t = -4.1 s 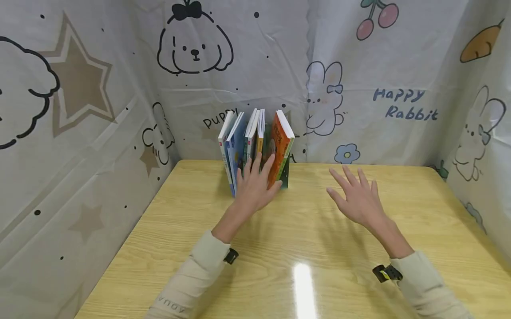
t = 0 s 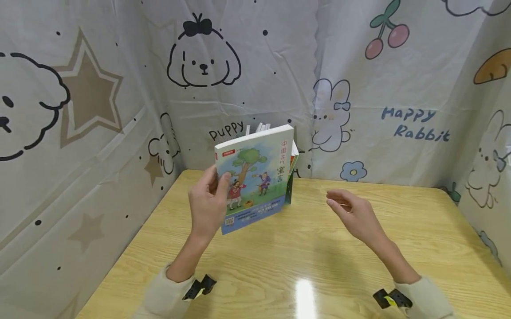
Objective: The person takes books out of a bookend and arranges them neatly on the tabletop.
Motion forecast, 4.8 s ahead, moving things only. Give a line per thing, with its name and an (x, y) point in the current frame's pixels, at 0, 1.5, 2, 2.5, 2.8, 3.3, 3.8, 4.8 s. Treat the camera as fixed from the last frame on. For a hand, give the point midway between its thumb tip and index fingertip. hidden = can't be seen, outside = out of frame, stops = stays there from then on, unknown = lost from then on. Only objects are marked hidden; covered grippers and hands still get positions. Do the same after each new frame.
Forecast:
green and blue fable book with tree and two figures on cover: (255, 179) (310, 211) (324, 224) (326, 235) (328, 241) (330, 246) stops
left hand: (224, 169) (257, 177) (237, 168) (240, 168) (242, 169) (243, 166) (240, 166) (222, 161)
right hand: (320, 196) (326, 207) (338, 217) (339, 229) (340, 235) (340, 239) (344, 245) (349, 230)

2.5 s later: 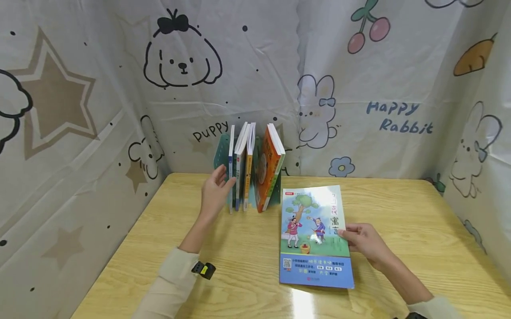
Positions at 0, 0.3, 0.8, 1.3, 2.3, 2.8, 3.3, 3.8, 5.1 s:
green and blue fable book with tree and two figures on cover: (315, 236) (316, 241) (319, 246) stops
light blue storybook with sun and colorful figures on cover: (232, 165) (232, 165) (232, 166) (229, 164) (218, 166) (211, 159) (237, 174) (276, 201) (307, 224)
left hand: (225, 170) (228, 170) (229, 168) (226, 168) (205, 164) (192, 160) (211, 168) (244, 184) (248, 185)
right hand: (328, 227) (330, 233) (330, 237) (334, 243) (338, 227) (337, 209) (327, 204) (304, 201) (325, 215)

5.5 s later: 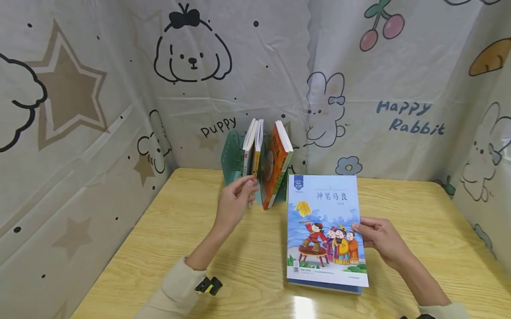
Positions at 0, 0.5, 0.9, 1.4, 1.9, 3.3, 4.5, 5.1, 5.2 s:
light blue storybook with sun and colorful figures on cover: (325, 229) (335, 235) (329, 237) (324, 239) (322, 240) (325, 249) stops
dark green workbook with round picture on cover: (246, 156) (246, 156) (246, 156) (246, 156) (245, 160) (241, 166) (228, 167) hidden hidden
left hand: (249, 178) (246, 177) (242, 176) (235, 167) (239, 163) (230, 166) (205, 156) (237, 170) (243, 172)
right hand: (340, 221) (345, 226) (343, 229) (339, 232) (339, 234) (351, 227) (347, 215) (331, 210) (326, 210)

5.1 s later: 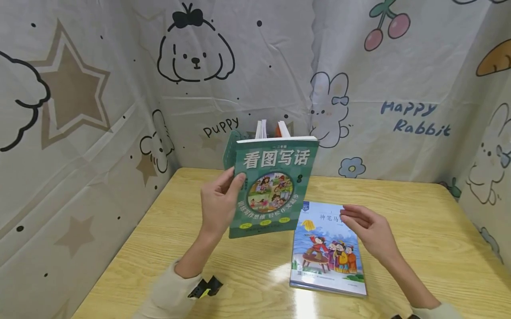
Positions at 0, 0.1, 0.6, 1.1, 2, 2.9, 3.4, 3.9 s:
dark green workbook with round picture on cover: (272, 187) (279, 190) (301, 202) (307, 207) (330, 217) (332, 237) (330, 240) (328, 242)
left hand: (239, 170) (245, 173) (266, 183) (272, 186) (256, 179) (253, 180) (250, 175) (244, 163)
right hand: (334, 211) (329, 211) (319, 214) (327, 217) (350, 220) (349, 235) (347, 239) (345, 241)

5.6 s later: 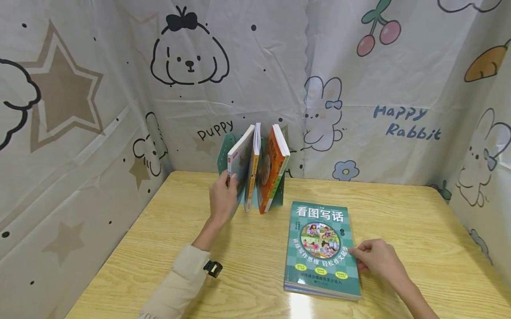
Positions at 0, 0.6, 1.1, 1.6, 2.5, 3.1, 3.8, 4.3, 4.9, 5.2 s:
blue fable book with bird and pitcher on cover: (240, 166) (236, 159) (234, 155) (242, 160) (289, 193) (303, 203) (315, 212) (326, 225) (328, 237) (326, 242)
left hand: (232, 174) (219, 164) (214, 160) (215, 162) (255, 179) (268, 188) (264, 183) (261, 185) stops
right hand: (343, 251) (346, 238) (346, 228) (341, 220) (315, 205) (320, 210) (333, 216) (343, 225) (341, 236) (340, 239)

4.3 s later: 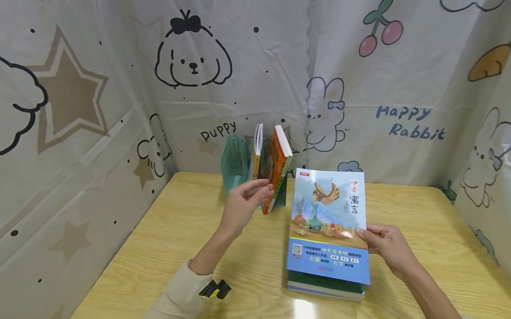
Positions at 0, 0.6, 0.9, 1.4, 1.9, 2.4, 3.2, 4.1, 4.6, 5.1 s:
blue fable book with bird and pitcher on cover: (329, 225) (329, 238) (328, 242) (327, 244) (327, 245) (327, 250) stops
Gulliver's Travels book with yellow spine and red and white cover: (257, 159) (257, 159) (257, 159) (257, 159) (257, 159) (257, 164) (245, 165) (259, 164) (280, 179) (304, 197)
left hand: (264, 185) (261, 186) (262, 185) (261, 185) (244, 167) (251, 169) (232, 167) (226, 162) (244, 170) (264, 179)
right hand: (346, 225) (344, 237) (343, 240) (340, 243) (340, 243) (344, 249) (350, 234) (347, 219) (329, 210) (324, 205)

